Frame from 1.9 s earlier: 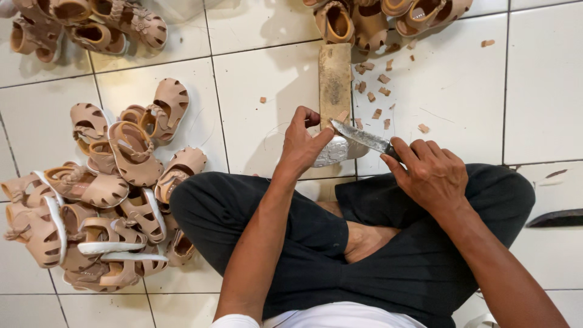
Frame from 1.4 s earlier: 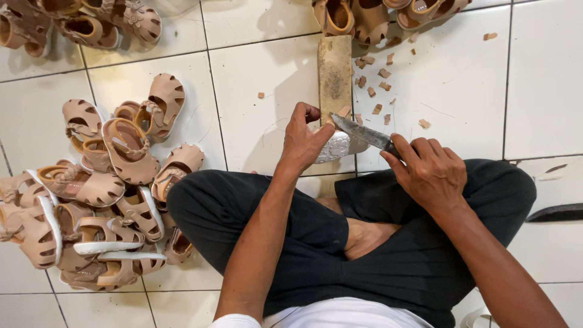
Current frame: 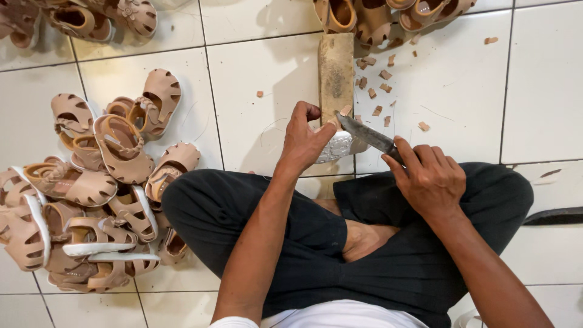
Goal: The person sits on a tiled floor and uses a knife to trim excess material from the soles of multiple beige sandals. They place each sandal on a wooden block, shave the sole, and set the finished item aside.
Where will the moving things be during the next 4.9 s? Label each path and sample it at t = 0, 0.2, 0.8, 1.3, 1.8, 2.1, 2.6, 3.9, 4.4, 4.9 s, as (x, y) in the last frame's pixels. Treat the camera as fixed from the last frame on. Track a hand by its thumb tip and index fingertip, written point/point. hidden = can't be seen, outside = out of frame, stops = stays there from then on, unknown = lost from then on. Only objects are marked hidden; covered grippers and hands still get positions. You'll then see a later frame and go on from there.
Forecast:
knife with dark handle: (373, 138) (358, 127) (366, 128) (364, 125) (356, 118) (359, 113) (359, 114) (362, 114) (406, 116) (401, 129)
beige sandal with white sole: (334, 144) (333, 144) (334, 142) (334, 142) (333, 141) (339, 140) (338, 140) (339, 137) (342, 150) (347, 178)
left hand: (332, 126)/(315, 114) (332, 124)/(315, 113) (331, 122)/(315, 112) (331, 123)/(315, 112) (333, 119)/(316, 111) (337, 117)/(317, 110) (339, 117)/(317, 114) (338, 114)/(316, 115) (341, 139)/(322, 131) (357, 188)/(338, 150)
right hand: (385, 154)/(398, 138) (375, 147)/(386, 130) (379, 147)/(391, 130) (377, 143)/(389, 124) (369, 136)/(380, 118) (375, 127)/(379, 121) (374, 129)/(381, 118) (376, 131)/(384, 122) (399, 138)/(392, 145) (378, 159)/(386, 160)

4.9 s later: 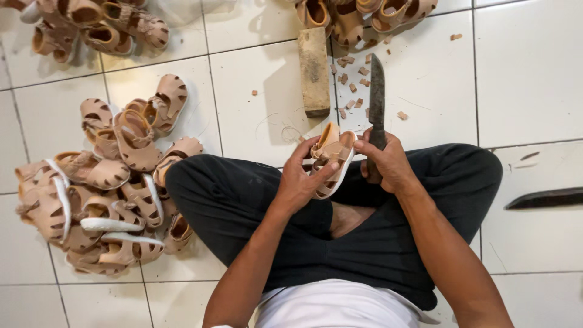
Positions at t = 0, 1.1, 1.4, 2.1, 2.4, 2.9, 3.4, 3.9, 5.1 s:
knife with dark handle: (376, 114) (409, 92) (395, 77) (401, 92) (391, 112) (395, 124) (351, 105) (369, 101) (371, 115)
beige sandal with white sole: (332, 161) (136, 183) stops
beige sandal with white sole: hidden outside outside (332, 76) (337, 141) (311, 145) (319, 167) (326, 153) (334, 146)
left hand: (338, 166)/(322, 137) (219, 103)/(204, 84) outside (300, 89)/(299, 76) (298, 148)/(303, 125) (307, 172)/(317, 133) (308, 204)/(317, 146) (321, 178)/(310, 139) (332, 153)/(325, 155)
right hand: (357, 141)/(366, 143) (391, 99)/(388, 108) (379, 92)/(377, 100) (398, 95)/(372, 102) (390, 129)/(368, 129) (361, 159)/(366, 151) (341, 168)/(356, 159) (341, 153)/(360, 148) (353, 146)/(369, 133)

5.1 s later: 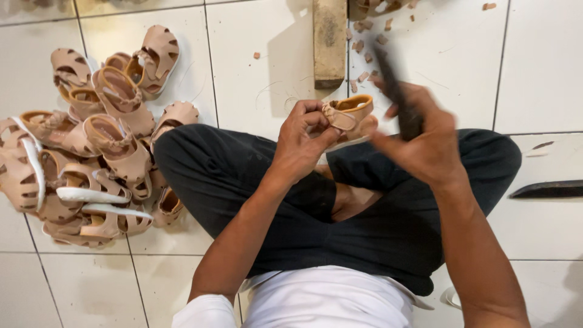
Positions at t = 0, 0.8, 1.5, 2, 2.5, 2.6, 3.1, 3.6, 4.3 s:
knife with dark handle: (394, 89) (374, 65) (375, 101) (365, 94) (366, 95) (366, 93) (363, 89) stops
beige sandal with white sole: (344, 123) (338, 102) (331, 102) (327, 104) (327, 106) (327, 105) stops
left hand: (342, 130)/(333, 132) (331, 73)/(326, 71) (330, 75)/(310, 73) (327, 78)/(310, 74) (325, 80)/(312, 72) stops
right hand: (369, 123)/(389, 110) (349, 92)/(364, 98) (383, 111)/(388, 107) (382, 111)/(388, 104) (384, 112)/(395, 97) (383, 111)/(395, 95) (382, 107)/(393, 90) (380, 106)/(391, 89) (379, 103)/(390, 86)

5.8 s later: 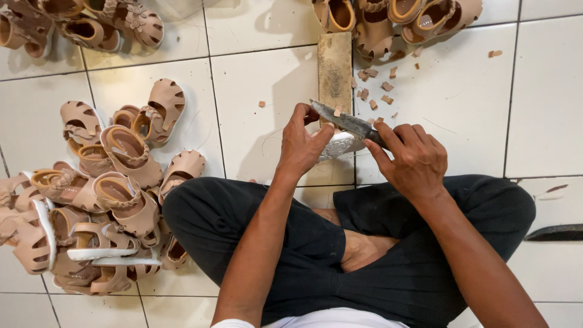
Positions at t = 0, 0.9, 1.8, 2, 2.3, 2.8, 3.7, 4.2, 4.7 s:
knife with dark handle: (352, 124) (360, 128) (360, 117) (365, 122) (354, 118) (385, 130) (376, 113) (358, 113) (346, 106)
beige sandal with white sole: (335, 143) (338, 144) (341, 142) (340, 143) (340, 143) (340, 141) (340, 180) (337, 176) (334, 162)
left hand: (330, 127)/(317, 116) (332, 126)/(319, 116) (332, 124)/(317, 113) (336, 123)/(317, 114) (335, 124)/(317, 116) (338, 120)/(316, 116) (333, 179)/(320, 163) (332, 172)/(325, 151) (331, 154)/(321, 150)
right hand: (369, 141)/(380, 125) (377, 146)/(389, 131) (378, 129)/(381, 124) (375, 131)/(380, 123) (371, 132)/(381, 121) (404, 143)/(410, 133) (368, 160)/(371, 150) (353, 156)/(358, 147) (348, 147)/(356, 141)

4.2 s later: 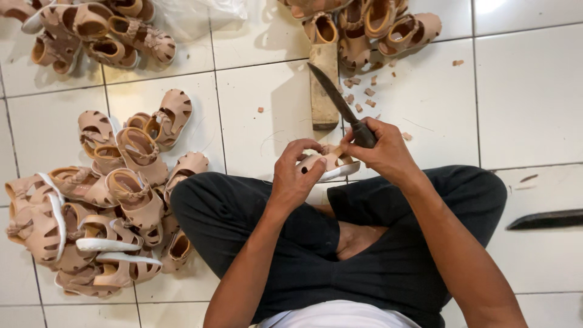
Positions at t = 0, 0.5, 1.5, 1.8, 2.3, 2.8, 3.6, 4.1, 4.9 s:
knife with dark handle: (343, 108) (334, 104) (363, 129) (357, 122) (366, 129) (370, 145) hidden hidden (476, 93)
beige sandal with white sole: (328, 165) (326, 155) (322, 142) (322, 141) (322, 141) (324, 175) (136, 195) (137, 179) (94, 167)
left hand: (324, 160)/(316, 144) (322, 147)/(314, 146) (331, 124)/(307, 123) (329, 123)/(307, 123) (327, 122)/(308, 123) (322, 173)/(315, 173) (177, 235)/(126, 217) (179, 206)/(151, 186) (195, 201)/(193, 176)
right hand: (341, 145)/(346, 138) (337, 140)/(344, 134) (369, 138)/(374, 129) (369, 135)/(376, 129) (380, 143)/(387, 136) (358, 166)/(353, 168) (423, 203)/(420, 192) unknown

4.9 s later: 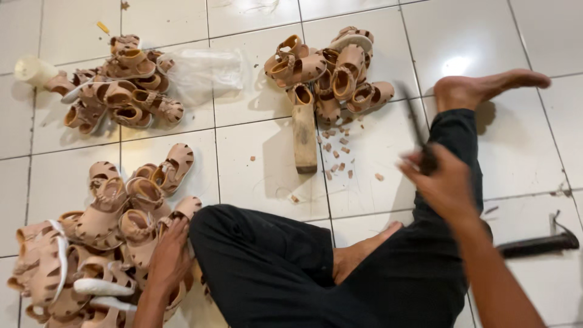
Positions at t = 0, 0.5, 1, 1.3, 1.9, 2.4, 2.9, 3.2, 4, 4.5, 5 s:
knife with dark handle: (420, 137) (357, 91) (376, 121) (370, 149) (358, 153) (354, 152) (351, 154) (349, 156) (334, 157) (337, 151) (342, 176)
beige sandal with white sole: (348, 71) (338, 77) (321, 191) (318, 194) (320, 196) (325, 189) (324, 189) (323, 190) (315, 185) (311, 175) (311, 176)
left hand: (191, 242)/(190, 218) (233, 203)/(232, 196) (319, 221)/(315, 184) (323, 222)/(305, 185) (324, 225)/(310, 185) (332, 207)/(326, 199) (330, 205)/(325, 200) (330, 205)/(325, 200) (308, 169)/(304, 171) (308, 163)/(292, 166) (308, 164)/(293, 167)
right hand: (400, 164)/(412, 161) (339, 97)/(349, 88) (359, 164)/(369, 158) (349, 191)/(365, 193) (343, 195)/(356, 190) (336, 196)/(351, 194) (335, 196)/(350, 196) (333, 196)/(347, 195) (323, 178)/(334, 181) (335, 171)/(343, 171) (351, 183)/(353, 181)

